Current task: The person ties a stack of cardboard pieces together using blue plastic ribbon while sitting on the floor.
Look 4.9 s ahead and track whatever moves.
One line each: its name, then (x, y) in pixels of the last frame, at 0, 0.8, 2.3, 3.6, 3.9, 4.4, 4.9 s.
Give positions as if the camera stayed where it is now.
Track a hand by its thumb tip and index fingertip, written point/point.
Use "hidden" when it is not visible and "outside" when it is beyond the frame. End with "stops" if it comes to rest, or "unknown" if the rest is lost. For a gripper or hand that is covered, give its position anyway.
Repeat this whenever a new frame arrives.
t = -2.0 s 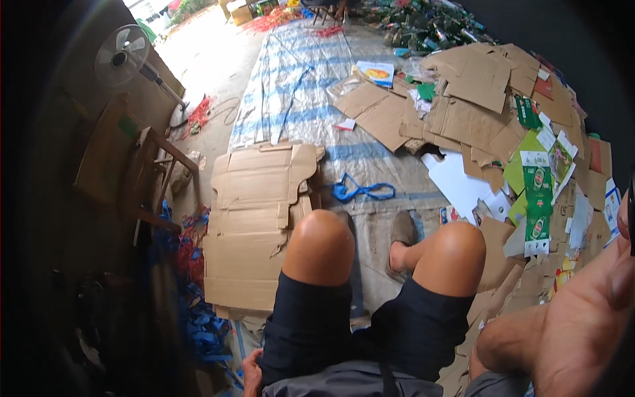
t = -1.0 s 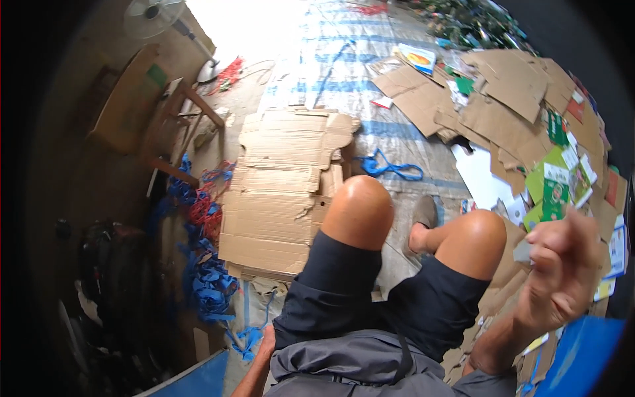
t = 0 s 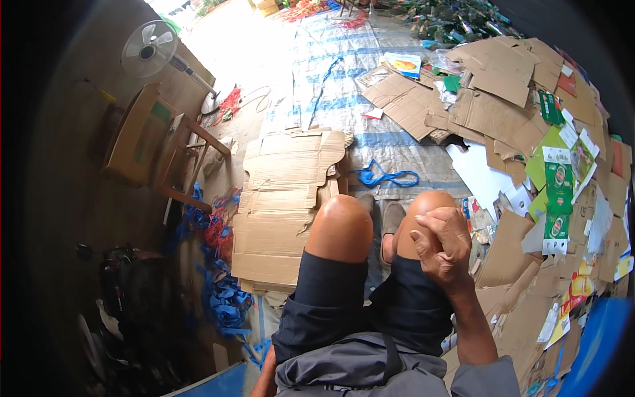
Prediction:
blue plastic ribbon: (385, 177) (385, 177) (385, 177) (396, 190) (398, 202) (387, 186) (340, 190)
left hand: (305, 311)/(307, 306) (300, 311)/(303, 307) (255, 234)/(254, 229) (262, 230)/(257, 214) stops
right hand: (418, 233)/(423, 221) (422, 230)/(423, 219) (386, 200)/(383, 189) (371, 206)/(374, 206) (369, 215)/(371, 215) (362, 204)/(368, 206) (336, 174)/(338, 182)

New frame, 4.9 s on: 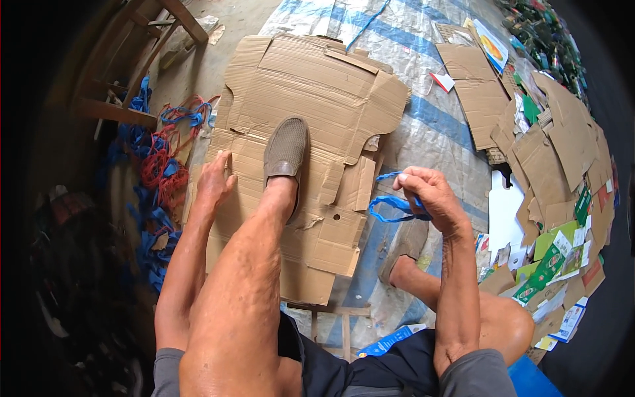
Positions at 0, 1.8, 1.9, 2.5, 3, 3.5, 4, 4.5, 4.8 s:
blue plastic ribbon: (395, 202) (441, 183) (438, 179) (436, 176) (447, 176) (434, 192) (402, 161) (384, 127) (362, 125)
left hand: (232, 179)/(228, 152) (230, 178)/(227, 151) (232, 179)/(228, 152) (229, 179)/(226, 151) (228, 177)/(226, 149) (418, 192)/(427, 176) (354, 154)/(353, 164) (385, 159)/(376, 158) (259, 122)/(259, 114)
right hand: (402, 177)/(398, 189) (475, 191)/(473, 184) (476, 188)/(475, 182) (467, 179)/(472, 178) (478, 189)/(476, 179) (446, 192)/(435, 173) (453, 202)/(465, 182) (345, 174)/(349, 160) (331, 148)/(320, 163)

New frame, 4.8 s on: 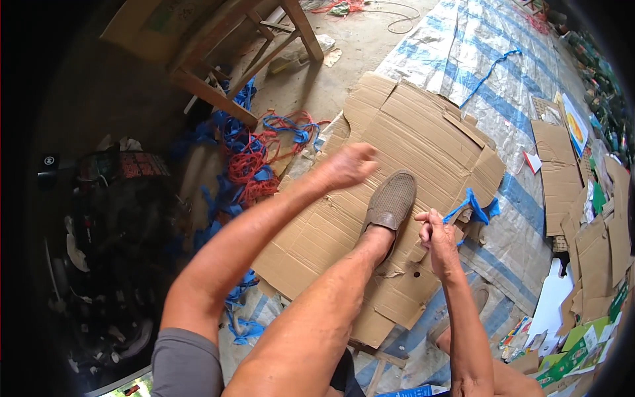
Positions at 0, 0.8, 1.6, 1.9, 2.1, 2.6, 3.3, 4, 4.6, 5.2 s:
blue plastic ribbon: (466, 201) (449, 190) (450, 191) (449, 191) (449, 191) (449, 192) (445, 192) (446, 194) (446, 191) (453, 188)
left hand: (372, 167)/(372, 158) (295, 163)/(312, 150) (303, 164)/(307, 160) (302, 168)/(305, 163) (302, 167)/(305, 161) (297, 172)/(298, 172) (294, 172)/(297, 164) (298, 159)/(297, 154) (293, 144)/(294, 138) (301, 126)/(294, 131)
right hand: (432, 212)/(416, 222) (415, 217)/(404, 221) (412, 219)/(402, 222) (413, 219)/(404, 221) (414, 219)/(404, 221) (414, 219)/(403, 222) (415, 218)/(403, 221) (415, 218)/(405, 221) (416, 218)/(403, 221) (415, 213)/(401, 221)

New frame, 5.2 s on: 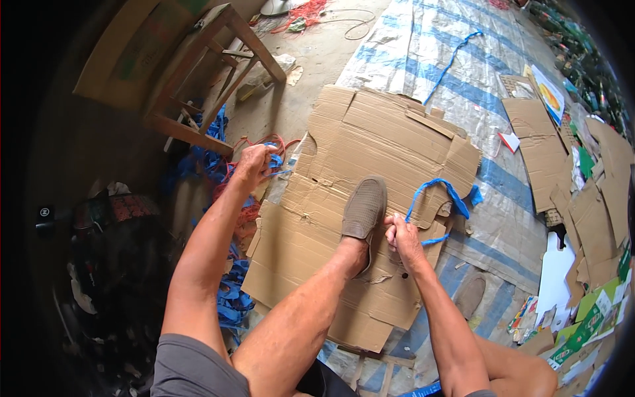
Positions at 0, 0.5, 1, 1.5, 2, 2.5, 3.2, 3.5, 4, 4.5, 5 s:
blue plastic ribbon: (431, 184) (490, 215) (484, 220) (404, 166) (330, 219) (308, 236) (353, 199) (356, 201) (354, 216) (349, 216) (348, 192)
left hand: (274, 149)/(268, 155) (265, 138)/(269, 160) (277, 155)/(277, 180) (379, 204)/(371, 210) (384, 214)/(381, 223) (373, 217)/(374, 214) (384, 206)/(381, 223) (388, 217)/(387, 220) (383, 212)/(392, 203) (385, 207)/(387, 202) (383, 211)/(381, 221)
right hand: (397, 215)/(385, 225) (534, 223)/(515, 246) (523, 225)/(501, 259) (374, 160)/(364, 188) (237, 215)/(256, 222) (322, 191)/(326, 199) (404, 230)/(414, 243) (405, 265)/(407, 266) (397, 206)/(385, 206) (400, 196)/(401, 197) (398, 227)/(404, 233)

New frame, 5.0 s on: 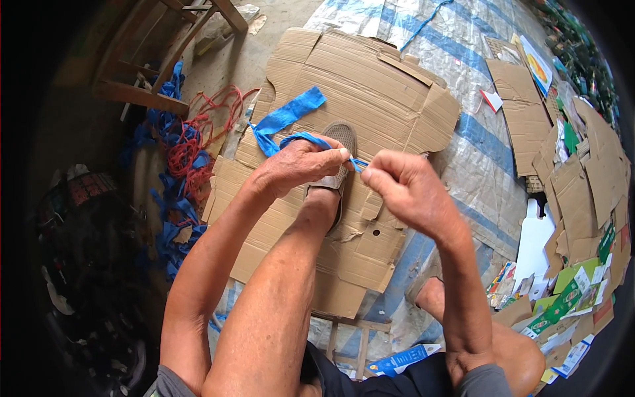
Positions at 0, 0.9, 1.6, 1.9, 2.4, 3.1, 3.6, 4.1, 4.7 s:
blue plastic ribbon: (308, 137) (291, 172) (287, 177) (291, 164) (353, 175) (340, 165) (339, 156) (337, 157) (346, 84)
left hand: (350, 159)/(348, 171) (343, 171)/(349, 166) (334, 174)/(334, 169) (329, 160)/(330, 158) (312, 146)/(327, 163) (308, 144)/(319, 161) (290, 100)/(292, 126) (261, 114)/(264, 128) (357, 97)/(355, 115)
right hand: (368, 177)/(375, 185) (346, 146)/(336, 169) (383, 139)/(380, 130) (392, 142)/(380, 132) (399, 164)/(383, 153) (388, 163)/(374, 151) (406, 137)/(391, 121) (426, 153)/(421, 148) (359, 126)/(359, 113)

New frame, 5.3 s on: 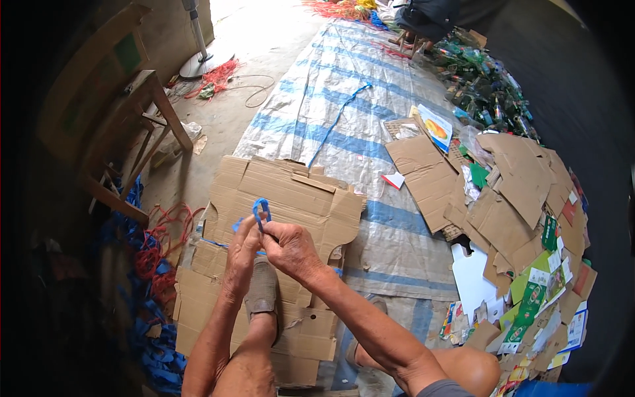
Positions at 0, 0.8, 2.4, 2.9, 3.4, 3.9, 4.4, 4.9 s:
blue plastic ribbon: (261, 206) (276, 250) (271, 263) (267, 258) stops
left hand: (255, 229)/(266, 223) (281, 257)/(285, 260) (255, 228)/(254, 251) (244, 222)/(250, 240) (243, 228)/(247, 244) (249, 217)/(251, 238) (255, 219)/(254, 240) (244, 222)/(248, 241)
right hand: (262, 235)/(266, 237) (279, 186)/(275, 199) (278, 232)/(276, 245) (299, 234)/(298, 243) (298, 236)/(298, 245) (293, 229)/(293, 239) (288, 232)/(290, 243) (293, 235)/(295, 244)

